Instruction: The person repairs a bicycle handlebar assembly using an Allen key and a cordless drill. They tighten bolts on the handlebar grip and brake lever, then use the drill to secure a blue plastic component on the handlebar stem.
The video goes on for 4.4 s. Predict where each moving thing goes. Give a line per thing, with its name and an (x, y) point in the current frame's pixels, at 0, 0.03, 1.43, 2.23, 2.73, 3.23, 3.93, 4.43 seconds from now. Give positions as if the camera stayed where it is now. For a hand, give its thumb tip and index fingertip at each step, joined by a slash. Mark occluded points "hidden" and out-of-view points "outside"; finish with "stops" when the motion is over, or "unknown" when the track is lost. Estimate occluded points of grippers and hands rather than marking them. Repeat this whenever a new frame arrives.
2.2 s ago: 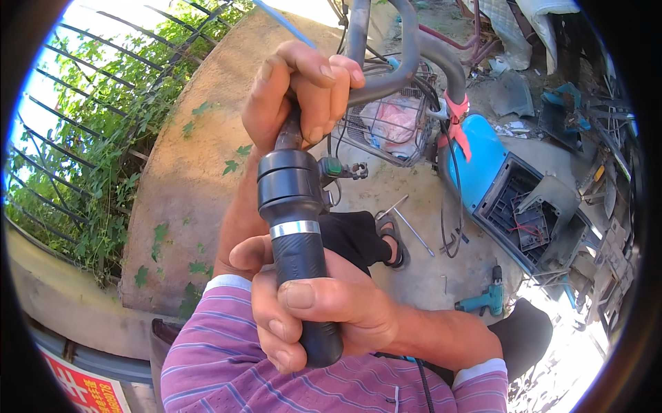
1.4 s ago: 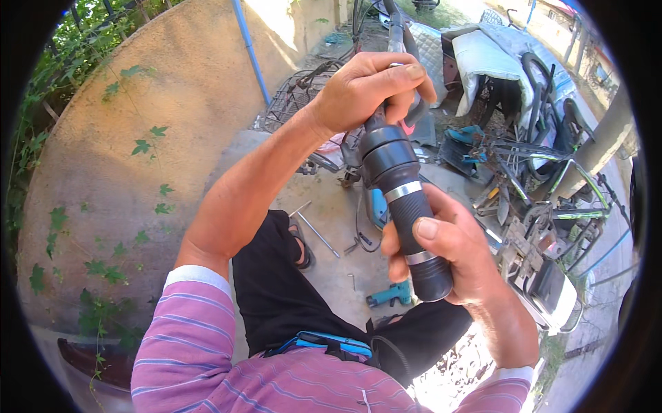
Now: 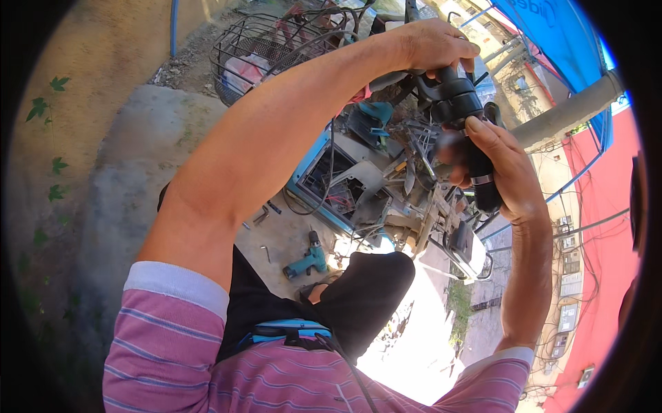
black handlebar grip with silver rings: (475, 157) (475, 156) (437, 237) (427, 250) (425, 253) stops
black metal handlebar: (429, 46) (426, 46) (433, 113) (437, 122) (428, 125) (425, 122) (427, 124) (444, 133)
left hand: (479, 56)/(469, 71) (478, 53)/(468, 68) (450, 89)/(441, 114) (458, 78)/(449, 124) (463, 77)/(459, 127) (465, 78)/(457, 125) (465, 77)/(456, 127) (466, 104)/(444, 133)
right hand: (474, 120)/(449, 130) (472, 118)/(450, 126) (470, 243)/(383, 192) (452, 252)/(375, 185) (434, 261)/(389, 191) (437, 258)/(389, 194) (420, 157)/(392, 187) (428, 177)/(376, 216)

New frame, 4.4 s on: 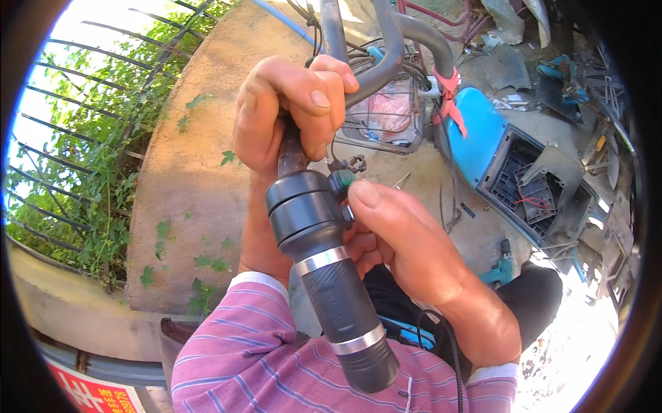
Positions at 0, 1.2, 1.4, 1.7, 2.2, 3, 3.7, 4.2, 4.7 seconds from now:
black handlebar grip with silver rings: (333, 291) (362, 297) (430, 282) (405, 281) (453, 251) (496, 201) (534, 190) (456, 233) (510, 247)
black metal handlebar: (326, 103) (301, 134) (328, 116) (316, 119) (343, 74) (353, 36) (366, 22) (364, 23) (380, 14)
long Allen key: hidden (290, 101) (297, 95) (308, 85) (327, 17) hidden hidden hidden hidden
left hand: (241, 89)/(316, 107) (272, 117)/(332, 131) (301, 92)/(366, 103) (293, 101)/(353, 118) (353, 61)/(395, 100) (369, 10)/(410, 52) outside/(427, 30) outside/(428, 2) outside
right hand: (353, 174)/(335, 230) (325, 317)/(352, 311) (386, 299)/(419, 272) (357, 314)/(396, 304) (396, 285)/(437, 270) (434, 246)/(473, 220) (468, 235)/(509, 184) (400, 300)/(437, 266) (462, 330)/(483, 276)

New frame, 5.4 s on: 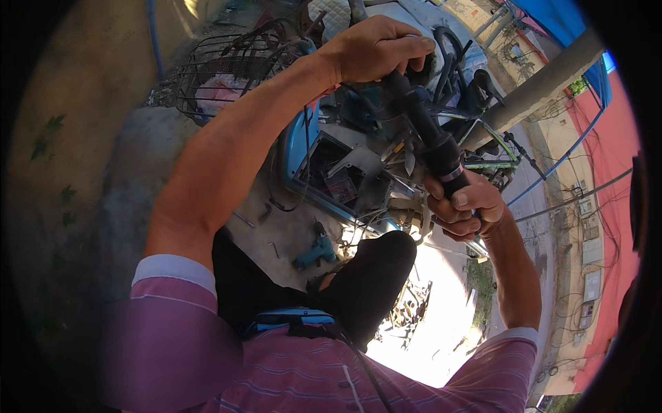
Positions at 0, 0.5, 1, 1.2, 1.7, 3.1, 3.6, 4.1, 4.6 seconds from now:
black handlebar grip with silver rings: (452, 178) (448, 172) (459, 175) (459, 178) (469, 188) (463, 265) (429, 256) (425, 255) (396, 267)
black metal handlebar: (374, 52) (366, 47) (381, 48) (370, 46) (377, 46) (402, 70) hidden hidden hidden
left hand: (429, 44)/(418, 65) (413, 48)/(404, 67) (418, 59)/(406, 78) (411, 53)/(397, 75) (420, 57)/(407, 77) (411, 35)/(400, 55) (420, 39)/(407, 55) (426, 42)/(411, 56) (429, 45)/(413, 58)
right hand: (464, 198)/(443, 194) (431, 196)/(432, 175) (448, 189)/(462, 164) (447, 207)/(440, 193) (458, 202)/(468, 180) (467, 302)/(439, 294) (429, 268)/(393, 274) (426, 270)/(390, 277) (367, 301)/(358, 282)

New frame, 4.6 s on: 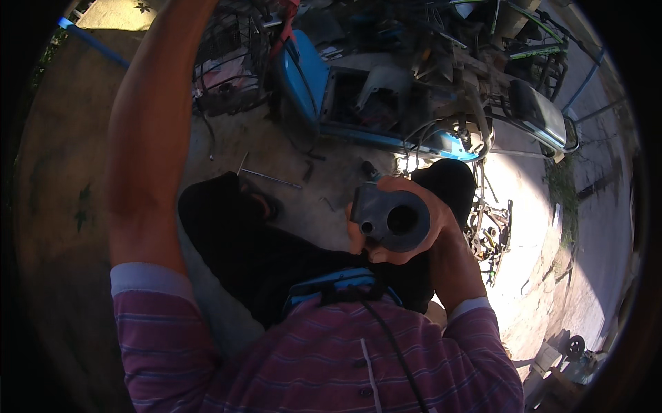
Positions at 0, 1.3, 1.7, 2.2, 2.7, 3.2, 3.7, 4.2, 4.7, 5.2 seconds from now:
black handlebar grip with silver rings: (393, 219) hidden (319, 236) stops
black metal handlebar: hidden outside outside outside outside (188, 37) (208, 31) (202, 29) (253, 24) outside
long Allen key: hidden hidden hidden hidden hidden hidden hidden (186, 7) (122, 142) (219, 101)
left hand: outside outside outside outside outside (177, 13)/(243, 20) (160, 15)/(238, 21) outside (81, 148)/(118, 96) (207, 104)/(256, 128)
right hand: (375, 268)/(356, 243) (395, 31)/(366, 54) outside outside (253, 16)/(282, 26) (273, 116)/(250, 107) (336, 121)/(265, 121) (286, 82)/(284, 20) (328, 89)/(287, 21) (337, 25)/outside

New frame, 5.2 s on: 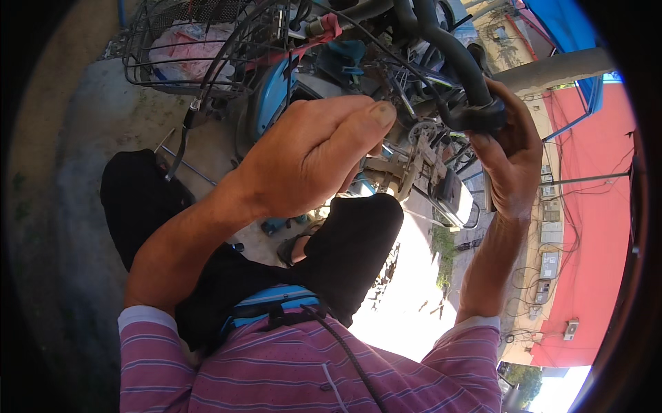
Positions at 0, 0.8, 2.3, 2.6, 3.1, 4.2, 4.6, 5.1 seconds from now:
black metal handlebar: (453, 54) (471, 17) outside outside outside stops
long Allen key: (343, 97) (361, 117) (438, 5) hidden hidden hidden hidden (437, 63)
left hand: (383, 110)/(370, 152) (365, 122)/(343, 143) (430, 13)/(427, 35) (422, 16)/(440, 29) (427, 24)/(449, 40) (440, 23)/(441, 35) (432, 8)/(431, 22) (435, 7)/(458, 38)
right hand: (473, 134)/(485, 81) (489, 57)/(489, 25) (507, 2)/(493, 0) (511, 1)/outside (515, 11)/(499, 5) (525, 15)/(500, 1) (515, 5)/(496, 2) (517, 6)/(498, 2)

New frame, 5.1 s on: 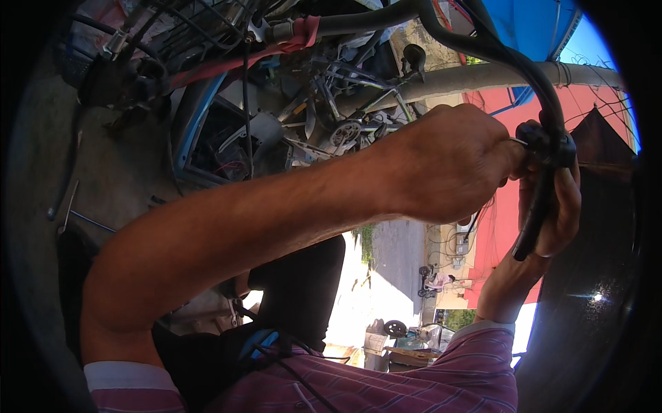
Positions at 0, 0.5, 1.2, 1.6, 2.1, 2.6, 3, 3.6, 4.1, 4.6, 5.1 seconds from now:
long Allen key: (476, 219) (489, 220) (490, 215) (516, 143) (502, 215) (487, 209) (472, 215) (460, 237) (472, 248) (474, 252) (466, 239)
left hand: (511, 157)/(500, 177) (520, 154)/(493, 198) (521, 154)/(497, 195) (527, 158)/(504, 175) (528, 150)/(505, 201) (531, 156)/(496, 193) (520, 158)/(500, 184) (509, 153)/(497, 194) (508, 159)/(497, 200) (511, 158)/(500, 201) (511, 164)/(494, 193)
right hand: (568, 170)/(541, 121) (569, 171)/(543, 123) (566, 177)/(542, 120) (566, 176)/(541, 121) (570, 179)/(547, 127) (568, 180)/(546, 126) (574, 183)/(551, 128) (574, 179)/(543, 129) (574, 182)/(549, 132) (572, 186)/(547, 131) (580, 186)/(549, 139)

